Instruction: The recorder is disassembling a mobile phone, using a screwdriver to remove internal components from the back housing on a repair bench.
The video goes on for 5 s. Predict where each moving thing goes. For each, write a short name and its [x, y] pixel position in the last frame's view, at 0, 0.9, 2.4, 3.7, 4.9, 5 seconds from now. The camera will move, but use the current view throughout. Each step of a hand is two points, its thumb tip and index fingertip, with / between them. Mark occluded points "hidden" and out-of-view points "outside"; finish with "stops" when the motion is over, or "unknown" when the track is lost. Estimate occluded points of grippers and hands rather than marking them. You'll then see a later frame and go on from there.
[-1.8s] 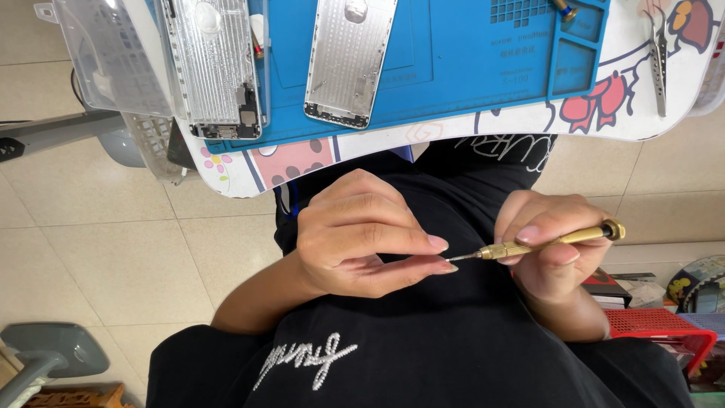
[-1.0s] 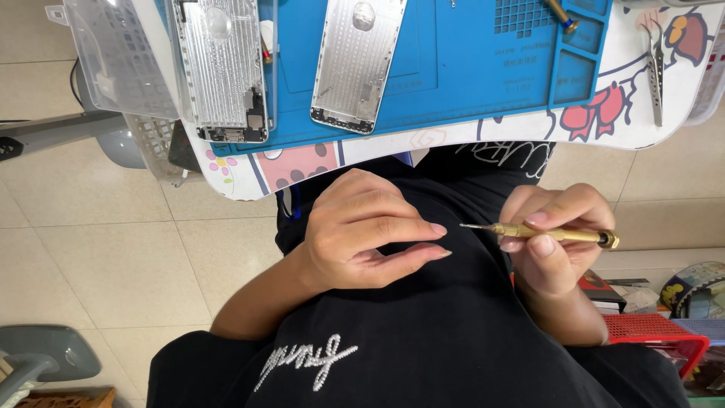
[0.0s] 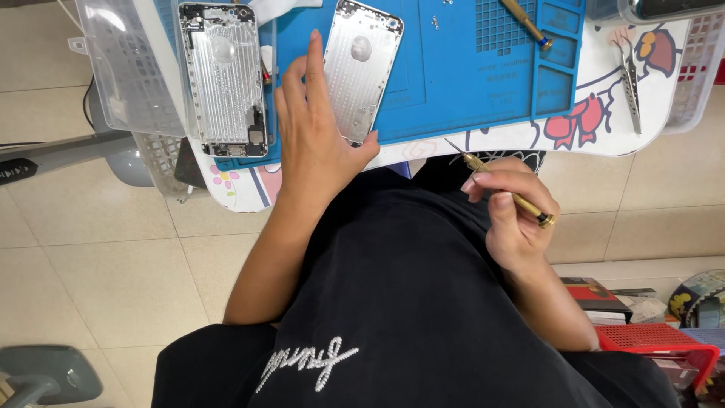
empty silver phone back housing: [356, 74] [469, 155] [511, 228] [522, 240] [707, 351] [716, 353]
gold screwdriver with black neck: [501, 184] [537, 160] [548, 139] [547, 148] [697, 184] [701, 178]
left hand: [372, 135]/[309, 36] [418, 227]/[368, 97] [410, 216]/[412, 196] [417, 209]/[416, 196] [503, 222]/[503, 221] [506, 227]/[507, 221]
right hand: [497, 195]/[482, 179] [515, 186]/[510, 179] [530, 280]/[537, 178] [519, 273]/[522, 186] [684, 332]/[645, 183] [703, 333]/[638, 178]

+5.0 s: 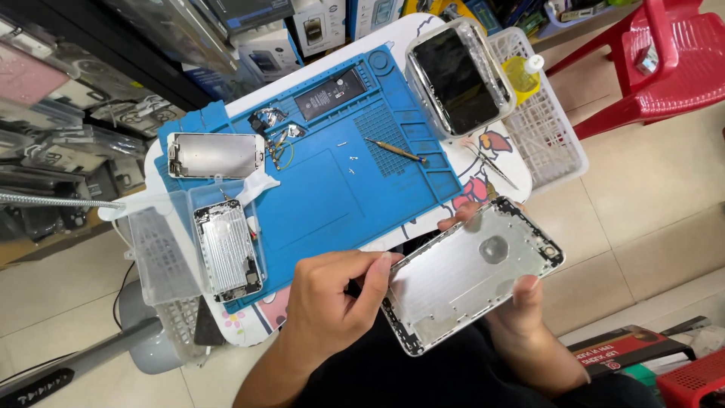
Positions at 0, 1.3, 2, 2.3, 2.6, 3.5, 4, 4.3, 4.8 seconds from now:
empty silver phone back housing: [470, 275] [463, 261] [465, 258] [467, 255] [466, 254] [462, 253] [462, 253] [455, 254] [441, 249]
gold screwdriver with black neck: [492, 193] [481, 181] [484, 180] [491, 178] [488, 175] [483, 175] [482, 175] [474, 174] [476, 232]
left hand: [388, 259]/[394, 257] [385, 258]/[389, 255] [394, 256]/[392, 245] [396, 258]/[391, 245] [392, 254]/[391, 244] [386, 256]/[388, 245] [385, 258]/[387, 247] [380, 261]/[386, 247] [369, 260]/[373, 248]
right hand: [531, 281]/[480, 205] [500, 275]/[483, 202] [495, 276]/[484, 202] [488, 271]/[480, 204] [489, 268]/[478, 211] [484, 264]/[472, 206] [488, 266]/[471, 210] [484, 262]/[464, 202] [521, 272]/[540, 226]

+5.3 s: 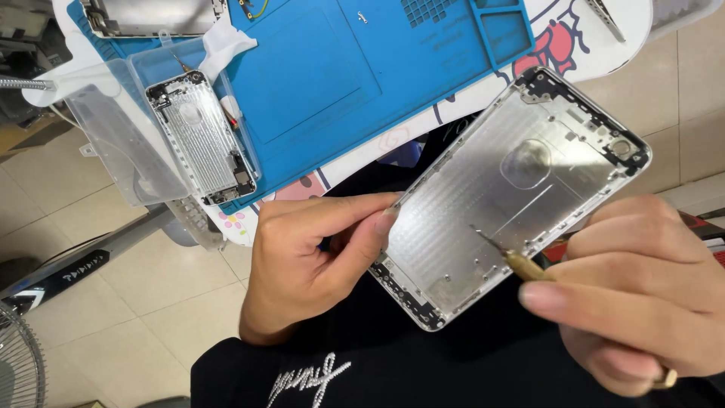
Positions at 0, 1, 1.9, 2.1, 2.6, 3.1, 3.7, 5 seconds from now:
empty silver phone back housing: [503, 197] [517, 201] [515, 193] [497, 169] [446, 169] [411, 199] [319, 240] hidden
gold screwdriver with black neck: [555, 292] [478, 299] [475, 293] [469, 263] [445, 247] [434, 253] [399, 247] [445, 123]
left hand: [388, 213]/[398, 192] [395, 233]/[399, 206] [391, 228]/[393, 201] [381, 217]/[382, 188] [357, 207]/[357, 181] [346, 213]/[347, 187] [322, 216]/[319, 191] [286, 190]/[294, 175]
right hand: [620, 364]/[538, 290] [447, 306]/[455, 286] [445, 297]/[455, 279] [446, 282]/[466, 265] [427, 261]/[458, 241] [420, 265]/[447, 241] [388, 254]/[397, 236] [444, 125]/[447, 113]

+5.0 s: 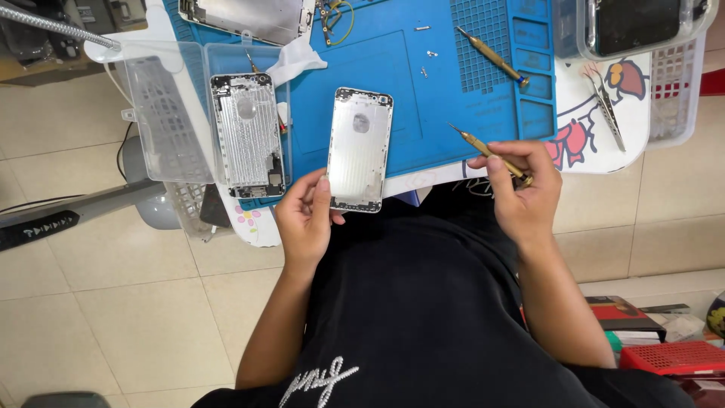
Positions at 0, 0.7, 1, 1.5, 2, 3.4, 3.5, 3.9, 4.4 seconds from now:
empty silver phone back housing: [359, 150] [395, 125] [400, 154] stops
gold screwdriver with black neck: [493, 156] [470, 144] [478, 140] [502, 198] [578, 243] [593, 278] [592, 279] [594, 279] [598, 276]
left hand: [326, 181]/[333, 170] [358, 199]/[336, 155] [357, 203]/[338, 154] [405, 242]/[404, 207] [503, 292]/[491, 246] [505, 293]/[497, 286] [505, 294]/[495, 288] [508, 300]/[496, 295] [509, 306]/[501, 295]
right hand: [492, 158]/[496, 148] [464, 144]/[464, 133] [472, 143]/[472, 131] [515, 193]/[498, 190] [611, 252]/[577, 239] [616, 297]/[580, 266] [612, 296]/[579, 267] [615, 297]/[577, 266] [619, 293]/[580, 263]

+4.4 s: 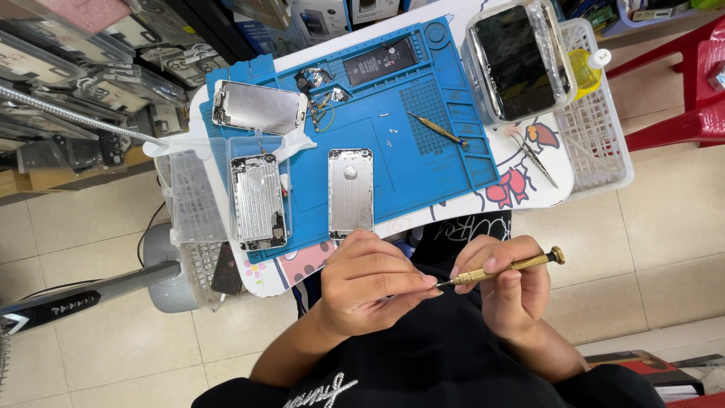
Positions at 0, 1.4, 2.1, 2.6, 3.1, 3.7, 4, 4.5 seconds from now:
empty silver phone back housing: [350, 193] [350, 193] [355, 187] [377, 227] [439, 309] [430, 322] [450, 337] [430, 335]
gold screwdriver with black neck: [501, 270] [493, 271] [490, 234] [493, 306] [460, 342] outside outside outside
left hand: [439, 295]/[428, 283] [428, 300]/[407, 265] [374, 231]/[329, 165] [390, 275]/[356, 199] [421, 358]/[422, 265] [389, 298]/[455, 292] [405, 309]/[453, 330] [397, 324]/[447, 336]
right hand: [512, 277]/[491, 265] [508, 278]/[488, 264] [496, 237]/[486, 230] [501, 309]/[488, 301] [463, 350]/[455, 337] outside/[508, 406] outside/[496, 402] outside/[472, 398]

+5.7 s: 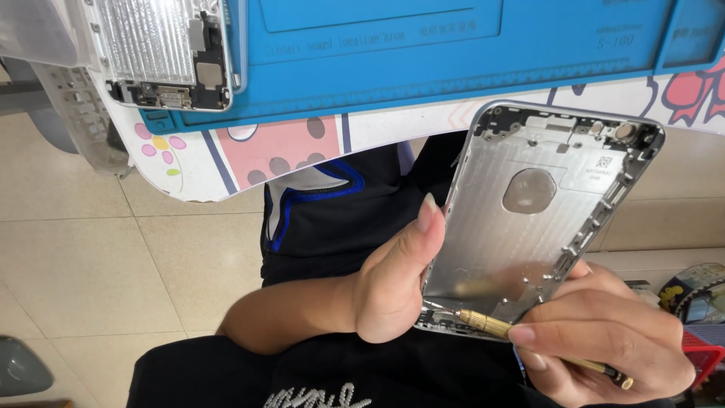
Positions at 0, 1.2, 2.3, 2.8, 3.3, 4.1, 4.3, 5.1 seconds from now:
empty silver phone back housing: [528, 221] [505, 202] [488, 228] [482, 216] [473, 194] [412, 151] [414, 143] [403, 130]
gold screwdriver with black neck: [523, 338] [510, 324] [490, 348] [485, 327] [475, 302] [520, 289] [505, 231] [481, 208]
left hand: [429, 205]/[511, 216] [409, 171]/[526, 196] [411, 184]/[475, 193] [411, 170]/[495, 180] [405, 154]/[478, 158] [413, 188]/[446, 111] [418, 167]/[419, 89] [391, 165]/[344, 68]
right hand: [514, 346]/[530, 328] [485, 334]/[519, 317] [469, 354]/[498, 343] [471, 342]/[499, 311] [466, 308]/[487, 299] [522, 308]/[531, 272] [517, 244]/[510, 226] [495, 212]/[488, 208]

